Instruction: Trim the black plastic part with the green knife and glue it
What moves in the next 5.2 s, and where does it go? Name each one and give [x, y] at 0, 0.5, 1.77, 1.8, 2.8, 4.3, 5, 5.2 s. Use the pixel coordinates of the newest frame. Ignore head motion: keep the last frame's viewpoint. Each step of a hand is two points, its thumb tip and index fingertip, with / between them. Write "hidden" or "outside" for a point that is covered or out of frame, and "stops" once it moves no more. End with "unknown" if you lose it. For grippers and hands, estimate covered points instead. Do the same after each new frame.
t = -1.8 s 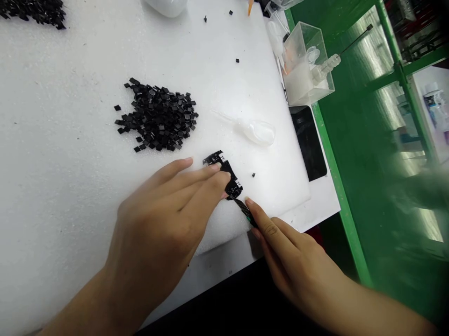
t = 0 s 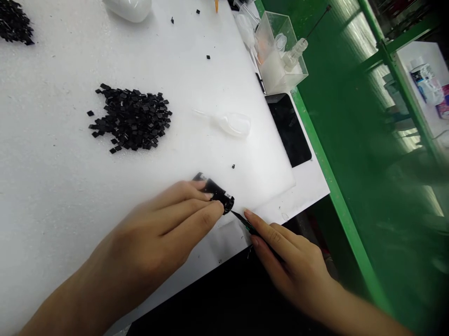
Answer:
green craft knife: [252, 231] [250, 234] [253, 232] [254, 233] [250, 228] [254, 242] [250, 236] [250, 235]
black plastic chassis plate: [214, 192] [215, 196] [214, 195] [214, 195] [214, 196] [216, 197] [214, 200] [218, 206]
left hand: [207, 220]/[227, 216] [205, 217]/[227, 214] [211, 216]/[224, 214] [211, 216]/[224, 214] [210, 214]/[224, 213] [221, 230]/[228, 236] [201, 198]/[207, 195] [216, 216]/[231, 195]
right hand: [257, 244]/[247, 213] [256, 245]/[243, 216] [258, 246]/[243, 213] [258, 246]/[244, 213] [263, 242]/[241, 211] [265, 252]/[247, 224] [258, 250]/[245, 216] [257, 250]/[245, 218]

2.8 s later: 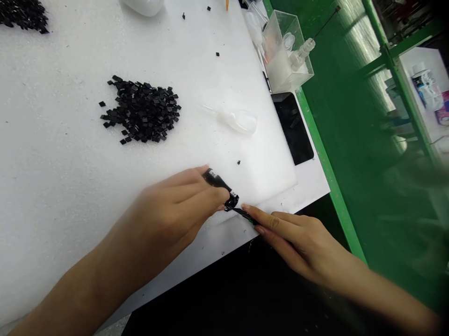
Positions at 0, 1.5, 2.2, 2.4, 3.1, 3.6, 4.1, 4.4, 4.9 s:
green craft knife: [254, 222] [258, 234] [253, 229] [253, 229] [251, 228] [253, 222] [258, 219] stops
black plastic chassis plate: [220, 189] [223, 190] [223, 192] [225, 198] stops
left hand: [216, 206]/[231, 205] [228, 221]/[235, 227] [209, 189]/[216, 186] [222, 208]/[238, 188] [216, 200]/[237, 184] [220, 202]/[237, 185] [222, 203]/[241, 185] stops
right hand: [266, 236]/[245, 205] [268, 245]/[252, 216] [261, 244]/[249, 210] [260, 243]/[249, 212] [258, 244]/[246, 210] [263, 235]/[244, 205] [264, 226]/[242, 205] stops

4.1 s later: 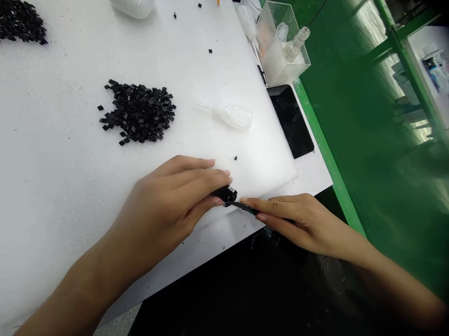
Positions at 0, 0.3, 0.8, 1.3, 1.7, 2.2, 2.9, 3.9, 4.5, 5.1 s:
green craft knife: [256, 213] [257, 209] [259, 212] [256, 216] [252, 221] [265, 223] [254, 222] [252, 216] stops
black plastic chassis plate: [222, 191] [223, 191] [221, 190] [220, 191] [220, 191] [222, 190] [222, 188] [219, 184] stops
left hand: [218, 198]/[236, 180] [221, 197]/[237, 181] [220, 198]/[236, 180] [219, 197]/[235, 179] [220, 198]/[236, 179] [218, 195]/[236, 178] [222, 206]/[237, 191] [228, 203]/[237, 190] [225, 203]/[242, 190] [228, 203]/[241, 187]
right hand: [263, 220]/[240, 200] [264, 217]/[240, 199] [265, 218]/[243, 201] [262, 225]/[243, 201] [257, 230]/[241, 202] [264, 232]/[253, 203] [264, 234]/[250, 211] [271, 228]/[249, 205] [266, 232]/[249, 209] [272, 234]/[250, 209]

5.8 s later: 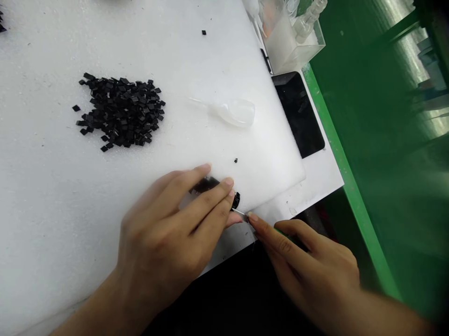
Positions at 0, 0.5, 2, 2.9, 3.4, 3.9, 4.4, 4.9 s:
green craft knife: [263, 227] [277, 223] [272, 135] stops
black plastic chassis plate: [216, 192] [215, 194] [211, 190] [198, 193] [210, 189] [210, 187] [212, 186] [215, 184]
left hand: [229, 213]/[243, 199] [229, 213]/[241, 195] [215, 207]/[222, 177] [150, 202]/[177, 185] [190, 208]/[212, 177] [194, 208]/[213, 180] [198, 209]/[216, 183] [198, 211]/[215, 193]
right hand: [273, 238]/[253, 219] [280, 231]/[273, 205] [248, 170]/[244, 161] [248, 193]/[241, 185] [238, 226]/[227, 217] [237, 230]/[222, 215] [241, 243]/[221, 219] [243, 239]/[224, 217]

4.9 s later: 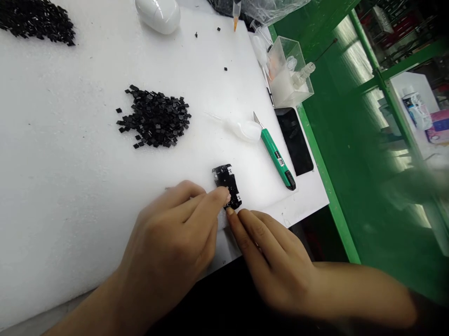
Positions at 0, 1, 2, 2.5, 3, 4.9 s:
translucent glue bottle with long nozzle: [246, 130] [246, 130] [306, 178] [310, 192] [303, 192] [263, 131]
left hand: [212, 207]/[228, 193] [211, 221]/[233, 211] [217, 223]/[237, 218] [213, 226]/[232, 222] [215, 229]/[229, 227] [235, 246]/[219, 231]
right hand: [249, 237]/[232, 217] [283, 172]/[282, 153] [319, 157]/[300, 161] [290, 173]/[315, 204] [282, 174]/[305, 206] unknown

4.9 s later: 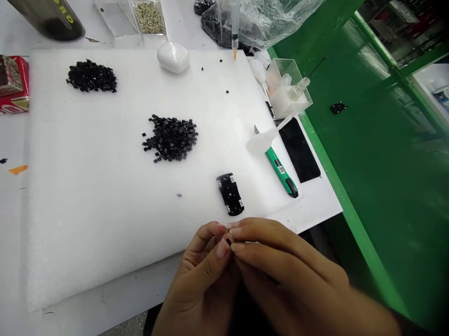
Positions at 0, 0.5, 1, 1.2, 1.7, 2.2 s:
tiny black plastic piece: [229, 242] [228, 231] [240, 230] hidden hidden hidden
left hand: [231, 243]/[219, 230] [226, 232]/[217, 228] [211, 247]/[214, 226] [214, 235]/[216, 197] [212, 227]/[220, 193] [212, 227]/[222, 196]

